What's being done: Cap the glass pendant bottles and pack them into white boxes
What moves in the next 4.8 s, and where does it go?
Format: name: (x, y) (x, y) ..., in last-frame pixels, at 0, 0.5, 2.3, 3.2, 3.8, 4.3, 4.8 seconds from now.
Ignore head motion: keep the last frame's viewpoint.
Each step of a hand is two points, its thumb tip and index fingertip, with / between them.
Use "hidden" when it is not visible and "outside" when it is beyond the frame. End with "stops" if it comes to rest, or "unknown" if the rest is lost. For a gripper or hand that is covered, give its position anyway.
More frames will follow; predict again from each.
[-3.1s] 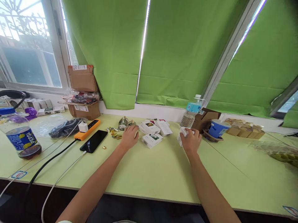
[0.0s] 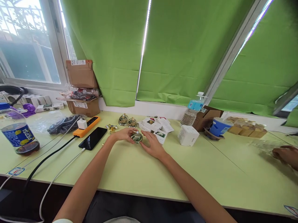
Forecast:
small gold spray pump: hidden hidden (113, 127) (137, 132) (133, 130) (131, 130) (135, 133)
left hand: (134, 144)/(140, 132) (118, 127)/(118, 126) (113, 133)/(114, 126) (138, 131)/(137, 130) (135, 130)/(135, 133) (133, 130)/(132, 137) (135, 133)/(134, 135)

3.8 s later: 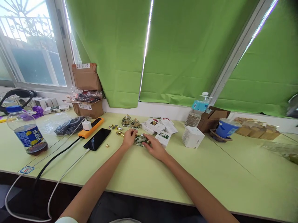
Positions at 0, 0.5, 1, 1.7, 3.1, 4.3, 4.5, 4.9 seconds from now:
small gold spray pump: (136, 131) (134, 132) (138, 135) (136, 134) (141, 136) stops
left hand: (138, 131)/(138, 134) (135, 132)/(135, 138) (138, 134)/(137, 136) (137, 134)/(137, 134) (142, 135)/(143, 135) stops

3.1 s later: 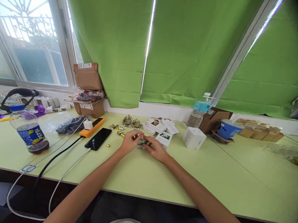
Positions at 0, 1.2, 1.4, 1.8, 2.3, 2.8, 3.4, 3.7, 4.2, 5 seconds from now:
left hand: (143, 135)/(145, 135) (144, 136)/(145, 135) (143, 137)/(145, 136) (143, 136)/(144, 137) (143, 137)/(143, 138) (143, 138)/(143, 138) (144, 140)/(143, 137) (144, 141)/(143, 137) (143, 141)/(144, 136) (121, 133)/(123, 132)

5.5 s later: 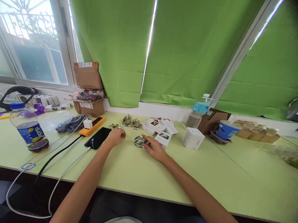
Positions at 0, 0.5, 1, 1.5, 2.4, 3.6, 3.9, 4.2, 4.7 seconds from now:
white folding box with printed picture: (163, 138) (163, 138) (163, 138) (163, 138) (163, 138) (161, 139) (160, 138) (162, 140) (152, 139)
gold bottle cap: (123, 135) (127, 135) (136, 129) (140, 129) (142, 134) (142, 135) (142, 135) (142, 135) (140, 132)
left hand: (120, 138)/(125, 137) (125, 139)/(130, 135) (138, 132)/(138, 128) (140, 132)/(140, 127) (142, 136)/(144, 132) (144, 144)/(144, 130) (144, 145)/(145, 133) (144, 147)/(143, 138) (142, 143)/(140, 136)
right hand: (144, 145)/(142, 135) (144, 145)/(141, 135) (144, 145)/(141, 136) (143, 145)/(141, 136) (143, 145)/(141, 137) (157, 136)/(156, 135) (154, 138)/(156, 140) (160, 137)/(165, 135) (151, 144)/(152, 133)

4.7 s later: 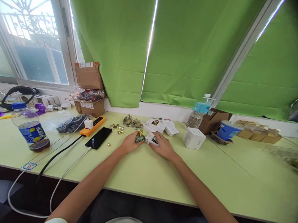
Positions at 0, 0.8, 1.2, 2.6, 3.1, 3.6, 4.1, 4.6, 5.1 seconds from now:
white folding box with printed picture: (153, 139) (155, 139) (154, 139) (147, 145) (146, 147) (147, 147) (145, 148) stops
round glass pendant bottle: (140, 139) (141, 142) (143, 142) (141, 129) (143, 133) (145, 134) stops
gold bottle cap: (141, 132) (143, 136) (144, 139) (132, 127) (135, 131) (138, 131) (143, 129) (145, 133) (146, 133)
left hand: (143, 143)/(141, 136) (146, 147)/(148, 132) (147, 149)/(149, 136) (145, 135)/(139, 125) (146, 139)/(143, 130) (147, 141)/(146, 132) (147, 141)/(144, 131) (147, 142)/(147, 134) (147, 140)/(149, 133)
right hand: (152, 144)/(153, 133) (154, 140)/(153, 130) (155, 137)/(153, 130) (151, 144)/(145, 139) (149, 146)/(148, 139) (148, 147)/(152, 140) (146, 150)/(152, 143) (146, 149)/(152, 139) (146, 140)/(147, 134)

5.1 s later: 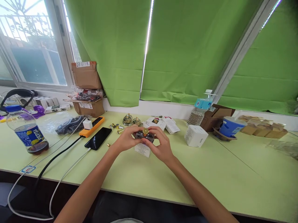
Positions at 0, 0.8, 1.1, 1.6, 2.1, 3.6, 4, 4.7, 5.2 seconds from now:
left hand: (146, 140)/(148, 132) (153, 150)/(151, 142) (152, 149)/(150, 141) (152, 149)/(150, 141) (152, 149)/(151, 140) (152, 148)/(150, 141) stops

